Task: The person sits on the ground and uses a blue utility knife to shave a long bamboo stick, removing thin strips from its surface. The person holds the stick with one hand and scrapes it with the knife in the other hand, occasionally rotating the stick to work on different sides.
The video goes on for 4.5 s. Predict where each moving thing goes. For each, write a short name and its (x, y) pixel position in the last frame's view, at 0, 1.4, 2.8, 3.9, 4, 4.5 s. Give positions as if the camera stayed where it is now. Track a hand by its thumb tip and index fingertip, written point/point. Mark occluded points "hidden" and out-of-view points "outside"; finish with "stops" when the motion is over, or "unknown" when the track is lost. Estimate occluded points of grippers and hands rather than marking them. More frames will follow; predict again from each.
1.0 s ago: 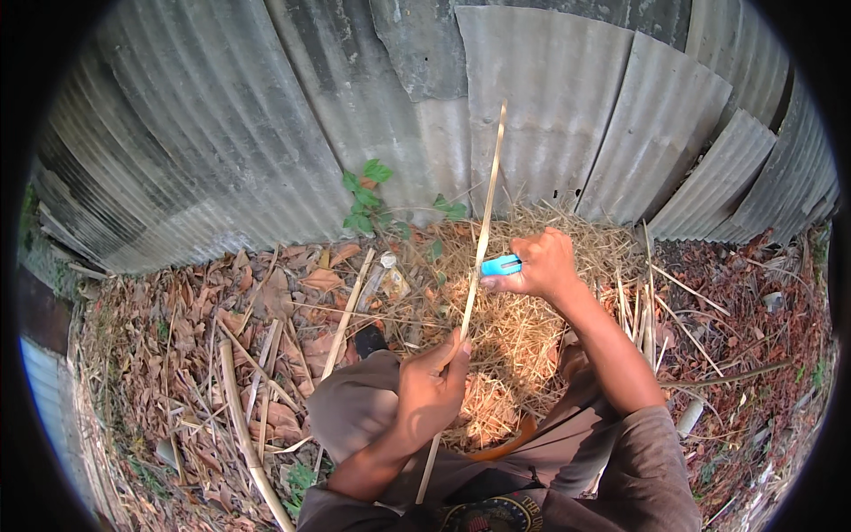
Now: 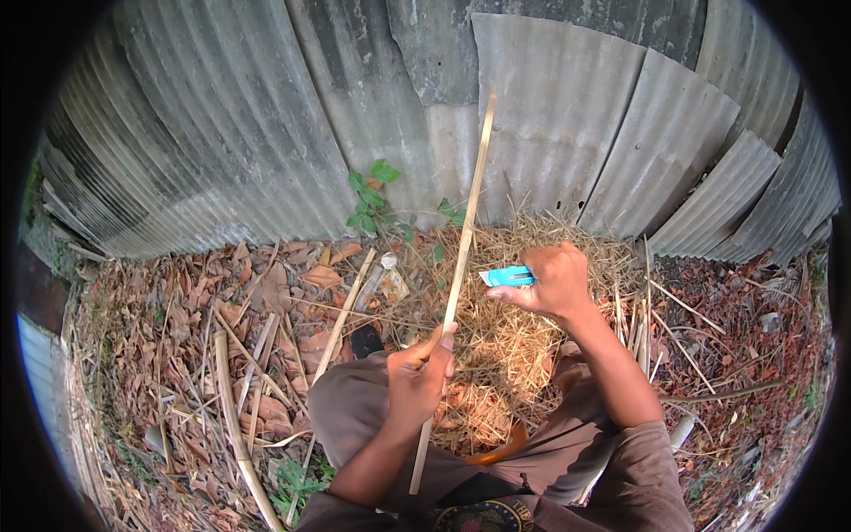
long thin bamboo stick: (455, 293) (470, 311) (472, 317) (496, 280) (494, 280) (510, 338)
blue utility knife: (513, 277) (507, 260) (507, 269) (521, 284) (519, 286) (625, 208)
left hand: (448, 339)/(456, 325) (467, 350)/(472, 334) (468, 353)/(480, 344) (482, 318)/(496, 314) (481, 320)/(494, 315) (484, 369)/(496, 360)
right hand: (490, 296)/(537, 279) (490, 280)/(528, 261) (491, 287)/(529, 268) (497, 300)/(534, 287) (495, 301)/(534, 287) (596, 207)/(609, 239)

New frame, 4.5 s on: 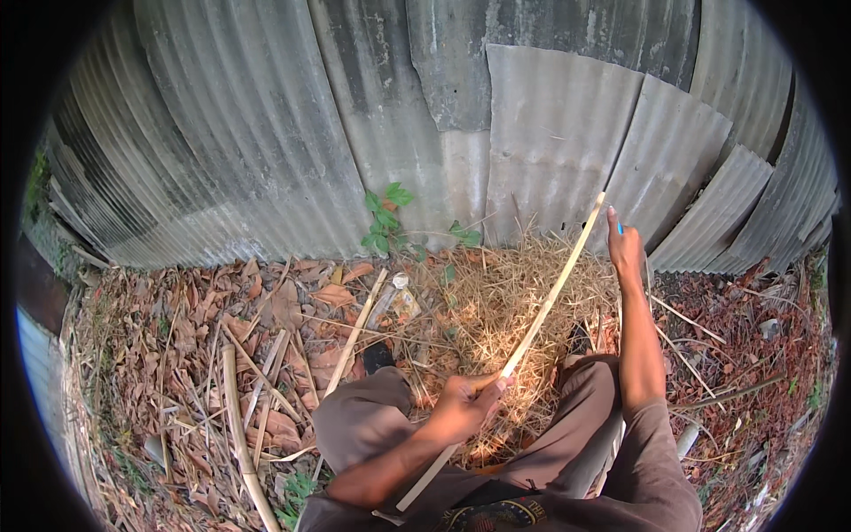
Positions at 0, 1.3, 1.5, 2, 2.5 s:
long thin bamboo stick: (523, 348) (488, 328) (485, 332) (493, 290) (618, 285)
blue utility knife: (621, 229) (526, 279) (528, 271) (587, 238) (630, 326)
left hand: (501, 377)/(509, 370) (477, 372)/(477, 357) (481, 359)/(480, 343) (470, 370)/(480, 370) (533, 401)/(538, 376)
right hand: (595, 228)/(607, 258) (503, 291)/(539, 283) (506, 279)/(539, 270) (582, 239)/(582, 272) (611, 310)/(603, 332)

